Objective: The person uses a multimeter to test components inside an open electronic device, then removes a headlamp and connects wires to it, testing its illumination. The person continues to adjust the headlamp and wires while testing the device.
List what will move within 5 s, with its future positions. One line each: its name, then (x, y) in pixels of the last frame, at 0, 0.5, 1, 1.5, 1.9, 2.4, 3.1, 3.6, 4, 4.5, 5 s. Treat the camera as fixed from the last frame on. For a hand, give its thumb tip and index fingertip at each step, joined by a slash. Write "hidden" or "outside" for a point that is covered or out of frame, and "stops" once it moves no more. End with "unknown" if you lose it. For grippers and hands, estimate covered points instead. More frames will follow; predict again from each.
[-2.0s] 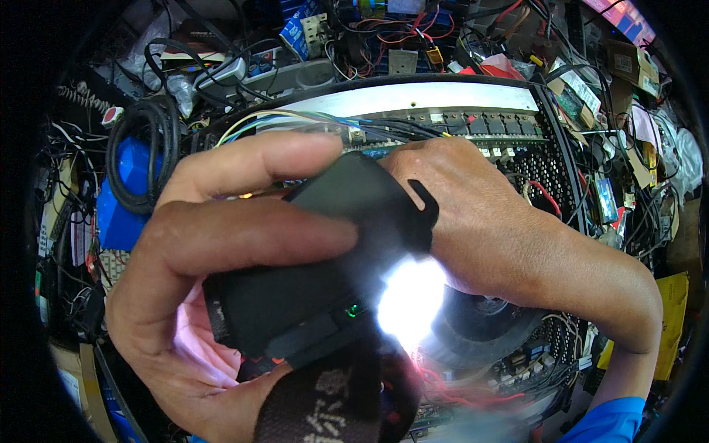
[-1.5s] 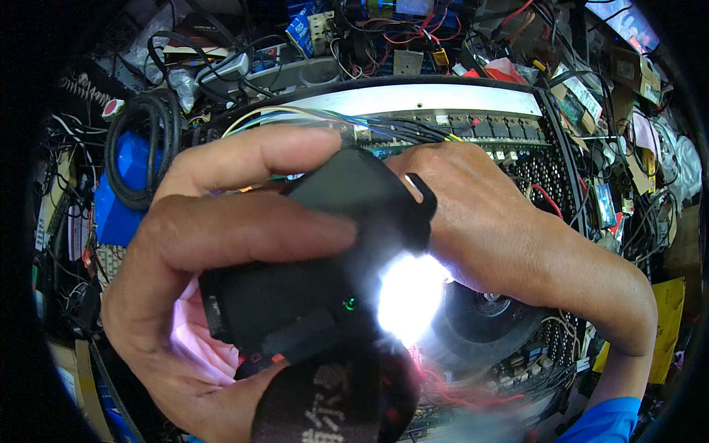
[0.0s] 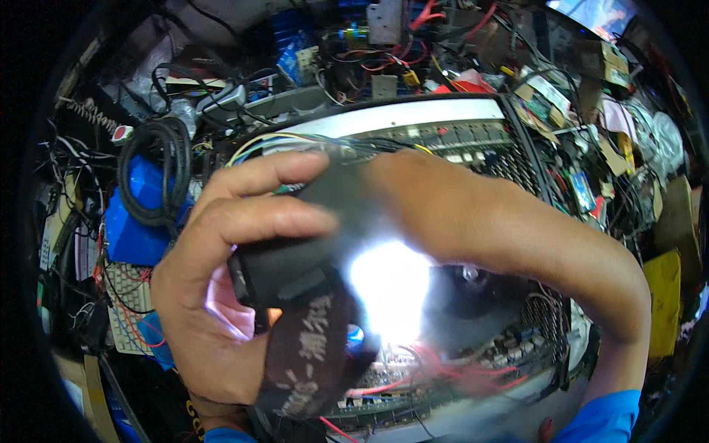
black headlamp with printed strap: (310, 249) (287, 373) outside outside outside outside outside outside outside (358, 356) (346, 254)
red and black wires with connectors: (465, 371) (465, 371) (487, 375) (513, 362) (521, 371) (512, 403) outside outside hidden outside (511, 389)
left hand: (377, 306)/(304, 208) (354, 417)/(300, 293) outside outside outside outside outside outside outside/(289, 438) (399, 405)/(394, 291) (416, 310)/(359, 198)
right hand: (364, 229)/(374, 215) (517, 294)/(516, 258) (519, 370)/(518, 353) (541, 328)/(543, 323) (565, 324)/(580, 325) (529, 351)/(532, 342) (571, 375)/(578, 368) (539, 349)/(540, 337) (510, 371)/(513, 359) (492, 336)/(500, 325) (498, 295)/(502, 243)

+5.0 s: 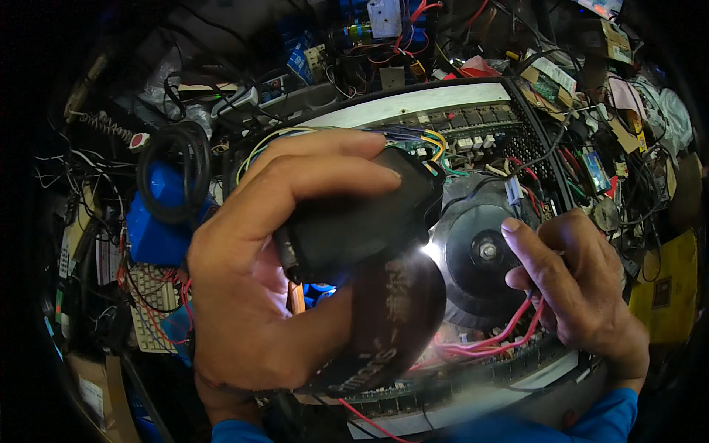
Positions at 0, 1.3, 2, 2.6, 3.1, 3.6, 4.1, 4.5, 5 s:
black headlamp with printed strap: (360, 227) (359, 239) (383, 303) (358, 233) (351, 234) (290, 235) (258, 275) (286, 259) (267, 289)
red and black wires with connectors: (513, 327) (487, 355) (546, 392) hidden hidden (360, 353) (451, 272) hidden hidden
left hand: (429, 280)/(370, 174) (428, 298)/(338, 160) (459, 358)/(366, 191) (446, 230)/(333, 119) (398, 223)/(306, 110) (342, 265)/(292, 127) (325, 368)/(211, 144) (338, 307)/(227, 153) (328, 402)/(194, 144)
right hand: (514, 273)/(513, 217) (484, 309)/(483, 295) (523, 344)/(529, 327) (580, 301)/(584, 292) (554, 352)/(582, 304) (451, 249)/(438, 245) (413, 250)/(406, 235) (402, 264)/(390, 231) (411, 247)/(415, 218)

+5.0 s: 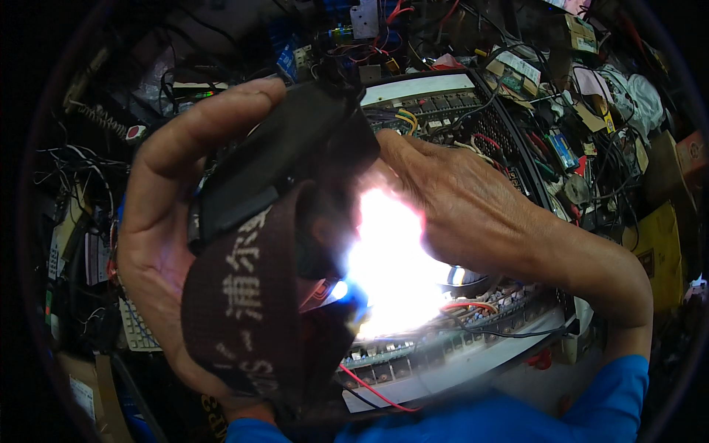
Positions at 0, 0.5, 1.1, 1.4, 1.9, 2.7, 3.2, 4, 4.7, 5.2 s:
black headlamp with printed strap: (286, 177) (265, 188) (253, 220) (238, 243) (223, 274) (323, 241) (327, 251) (344, 318) (329, 325) (316, 325)
left hand: (334, 255)/(230, 92) (333, 264)/(214, 91) (311, 274)/(190, 102) (333, 288)/(196, 124) (306, 341)/(190, 156) (369, 285)/(251, 132) (326, 312)/(270, 157) (342, 399)/(218, 226) (336, 404)/(204, 221) (321, 401)/(194, 225)
right hand: (391, 201)/(394, 177) (408, 225)/(398, 196) (389, 235)/(375, 210) (397, 218)/(391, 201) (407, 222)/(392, 205) (379, 223)/(372, 213) (359, 217)/(362, 212) (363, 220)/(355, 212) (339, 216)/(336, 201) (342, 209)/(337, 199)

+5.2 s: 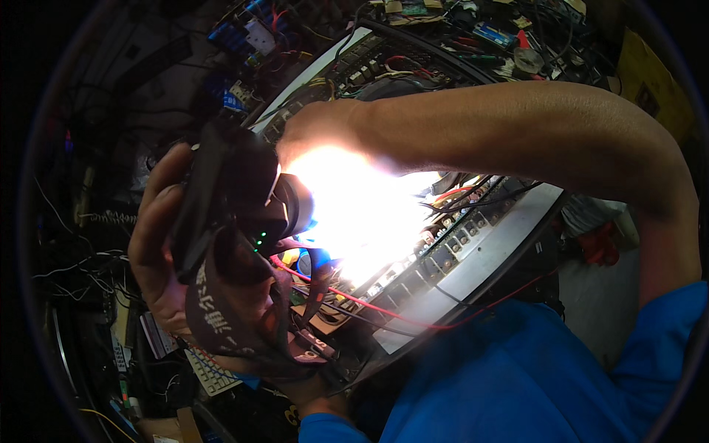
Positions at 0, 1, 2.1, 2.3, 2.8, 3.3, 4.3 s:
black headlamp with printed strap: (233, 205) (237, 200) (238, 192) (237, 191) stops
left hand: (256, 273)/(161, 174) (258, 255)/(165, 164) (262, 246)/(175, 162) (265, 249)/(177, 162) (256, 244)/(171, 159) (261, 244)/(173, 158) (237, 233)/(177, 161)
right hand: (314, 177)/(308, 173) (305, 164)/(298, 162) (304, 163)/(299, 154) (301, 165)/(297, 155) (291, 171)/(288, 160) (304, 164)/(293, 161) (309, 180)/(300, 172)

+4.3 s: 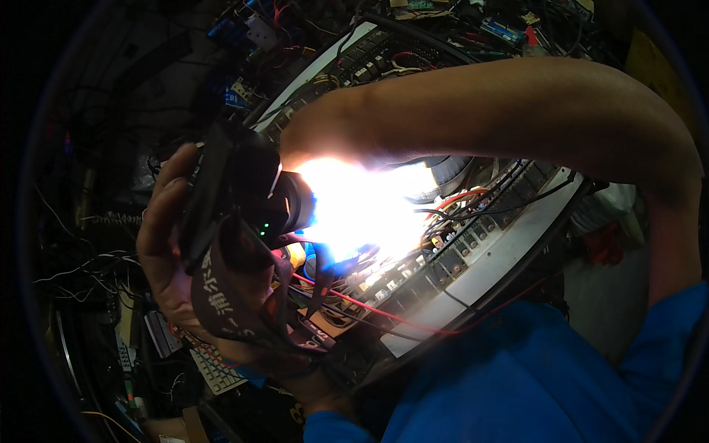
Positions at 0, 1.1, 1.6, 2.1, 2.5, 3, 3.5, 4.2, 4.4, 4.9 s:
black headlamp with printed strap: (235, 199) (231, 189) (232, 190) (234, 205) (238, 198) (256, 206) stops
left hand: (241, 247)/(175, 169) (259, 238)/(169, 161) (250, 234)/(172, 163) (277, 286)/(167, 180) (276, 228)/(203, 154) (286, 224)/(232, 157) (290, 227)/(231, 164) (292, 234)/(223, 166) (290, 231)/(225, 167) (292, 237)/(229, 164)
right hand: (314, 180)/(304, 171) (327, 165)/(328, 159) (332, 183)/(338, 175) (341, 196)/(339, 190) (345, 169)/(340, 158) (345, 168)/(340, 164) (336, 177)/(335, 173) (339, 178)/(332, 174) (342, 177)/(332, 173) (346, 177)/(336, 171)

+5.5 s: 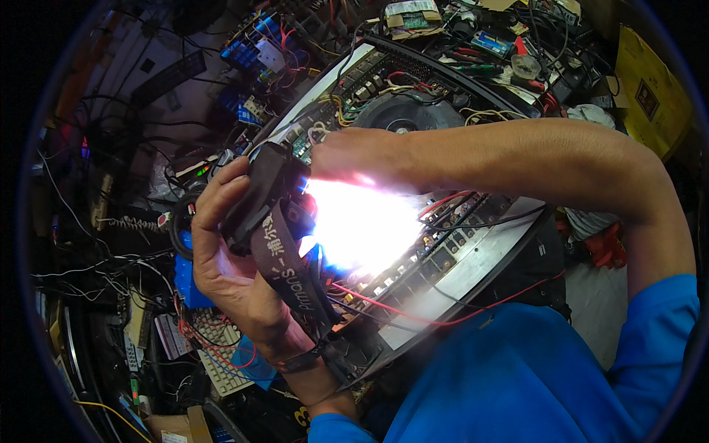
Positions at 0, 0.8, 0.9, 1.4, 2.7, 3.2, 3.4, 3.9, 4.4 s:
black headlamp with printed strap: (267, 205) (265, 204) (264, 204) (266, 197) (239, 166) (258, 161) (258, 161) (264, 164) (266, 164)
left hand: (287, 229)/(238, 172) (297, 227)/(241, 172) (296, 227)/(240, 172) (293, 218)/(247, 175) (280, 180)/(214, 145) (271, 169)/(236, 134) (268, 173)/(236, 135) (282, 177)/(241, 140) (286, 173)/(246, 138)
right hand: (334, 192)/(325, 188) (336, 193)/(323, 183) (335, 191)/(324, 181) (335, 180)/(337, 171) (351, 161)/(346, 157) (350, 157)/(359, 156) (349, 158)/(357, 154) (364, 159)/(357, 157) (348, 160)/(362, 160)

